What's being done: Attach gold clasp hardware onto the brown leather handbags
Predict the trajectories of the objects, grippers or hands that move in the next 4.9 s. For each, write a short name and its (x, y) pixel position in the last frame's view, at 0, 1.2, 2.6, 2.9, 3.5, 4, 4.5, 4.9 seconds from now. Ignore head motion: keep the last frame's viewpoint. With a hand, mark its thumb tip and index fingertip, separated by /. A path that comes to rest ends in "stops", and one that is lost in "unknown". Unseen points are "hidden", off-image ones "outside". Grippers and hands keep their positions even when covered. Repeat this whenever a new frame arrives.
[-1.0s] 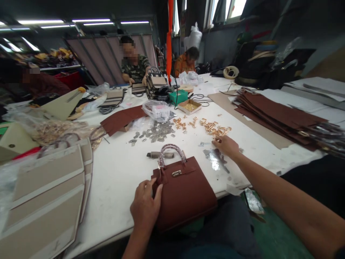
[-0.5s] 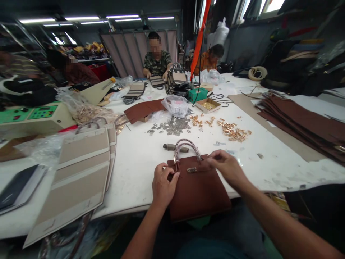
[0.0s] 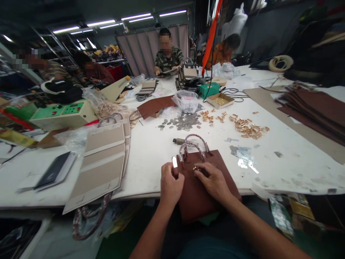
brown leather handbag panel: (205, 187) (200, 182) (196, 179) (201, 174) (205, 176) (201, 181) (201, 179) (204, 182)
gold clasp: (195, 169) (185, 172) (180, 168) stops
gold clasp: hidden hidden hidden (249, 132) (238, 136) (231, 144) (223, 152) (217, 159)
left hand: (178, 173)/(177, 171) (178, 169)/(180, 173) (175, 164)/(177, 164) (179, 161)/(172, 155) (202, 162)/(203, 156) (209, 159)/(210, 158) (221, 156)/(221, 154) (210, 165)/(205, 157)
right hand: (197, 171)/(195, 168) (186, 173)/(184, 170) (193, 160)/(192, 161) (247, 134)/(245, 133) (239, 137)/(238, 138) (211, 171)/(208, 171) (213, 161)/(208, 161) (220, 159)/(221, 164)

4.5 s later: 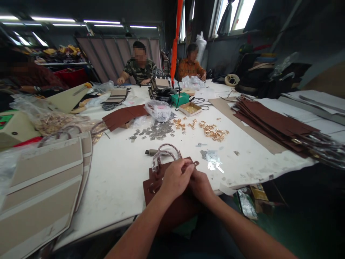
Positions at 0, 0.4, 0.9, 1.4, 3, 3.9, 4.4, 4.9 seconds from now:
brown leather handbag panel: (174, 196) (179, 198) (178, 201) (178, 202) (174, 185) (176, 195) stops
gold clasp: (195, 161) (189, 169) (190, 175) (189, 176) (186, 171) stops
left hand: (190, 167)/(191, 164) (183, 177)/(178, 169) (184, 177)/(184, 175) (186, 178)/(186, 178) (172, 185)/(176, 182) (181, 189)/(179, 186) (185, 192)/(181, 189) (185, 193)/(181, 190)
right hand: (185, 173)/(181, 173) (191, 170)/(193, 173) (191, 177)/(191, 179) (191, 178)/(189, 177) (181, 140)/(180, 142) (184, 187)/(183, 189) (185, 192)/(186, 191) (185, 192)/(187, 194)

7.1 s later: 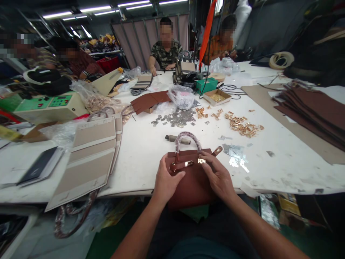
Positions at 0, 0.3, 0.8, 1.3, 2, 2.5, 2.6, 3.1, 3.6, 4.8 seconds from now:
gold clasp: (173, 168) (174, 165) (176, 160) stops
left hand: (181, 169)/(166, 154) (181, 159)/(179, 156) (174, 156)/(188, 156) (174, 154)/(187, 154) (174, 153)/(187, 153) (175, 154)/(188, 153) (175, 153)/(188, 153) (175, 153)/(189, 154) (175, 153)/(189, 153) (178, 156)/(190, 156)
right hand: (204, 164)/(200, 158) (205, 163)/(200, 159) (202, 160)/(197, 155) (197, 160)/(193, 155) (198, 160)/(193, 158) (200, 159)/(194, 158) (199, 159)/(194, 158) (199, 160)/(194, 158) (198, 163)/(194, 160) (195, 162)/(193, 162)

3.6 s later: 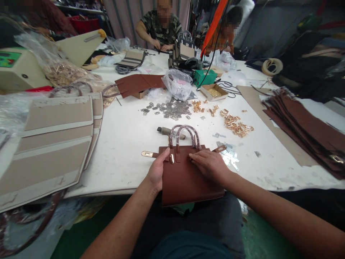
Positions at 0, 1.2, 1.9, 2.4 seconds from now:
brown leather handbag panel: (191, 176) (191, 175) (188, 175) (187, 183)
left hand: (171, 150)/(185, 150) (174, 153)/(187, 154) (176, 153)/(184, 152) (178, 155)/(188, 155)
right hand: (194, 161)/(190, 157) (192, 160)/(188, 160) (193, 165)/(187, 159) (193, 169)/(188, 160)

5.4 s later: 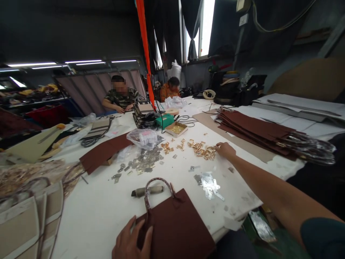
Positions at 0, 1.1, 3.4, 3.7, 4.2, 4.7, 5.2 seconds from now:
brown leather handbag panel: (174, 230) (166, 252) outside (168, 248) (173, 237) (177, 245) (176, 247)
gold clasp: (215, 147) (158, 212) (153, 227) (143, 225) (143, 225) hidden hidden
gold clasp: hidden hidden hidden hidden (213, 156) (210, 156) (184, 217)
right hand: (215, 148)/(216, 147) (158, 224)/(161, 225) (140, 244)/(146, 245) (175, 199)/(176, 201) (211, 158)/(210, 155) (213, 159)/(211, 157) (190, 214)/(185, 215)

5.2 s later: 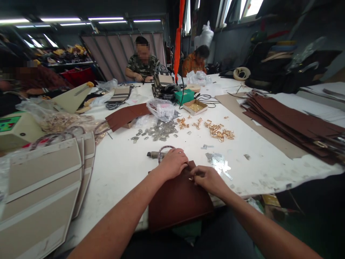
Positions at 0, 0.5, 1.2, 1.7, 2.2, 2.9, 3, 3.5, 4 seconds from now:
gold clasp: (191, 178) (192, 174) (194, 167) (197, 171) (198, 172) (197, 172) (196, 173) (196, 173) (193, 171)
left hand: (187, 165)/(187, 166) (202, 160)/(199, 155) (187, 169)/(182, 168) (188, 171)/(188, 172) (193, 174)/(191, 175) (192, 173)/(192, 176) (191, 174)/(190, 177) (191, 174)/(192, 178) (189, 173)/(195, 173)
right hand: (196, 178)/(192, 177) (186, 177)/(183, 172) (195, 170)/(192, 167) (200, 174)/(196, 170) (201, 174)/(197, 172) (200, 176)/(199, 173) (199, 177)/(198, 176) (198, 176)/(196, 173) (193, 175)/(198, 163)

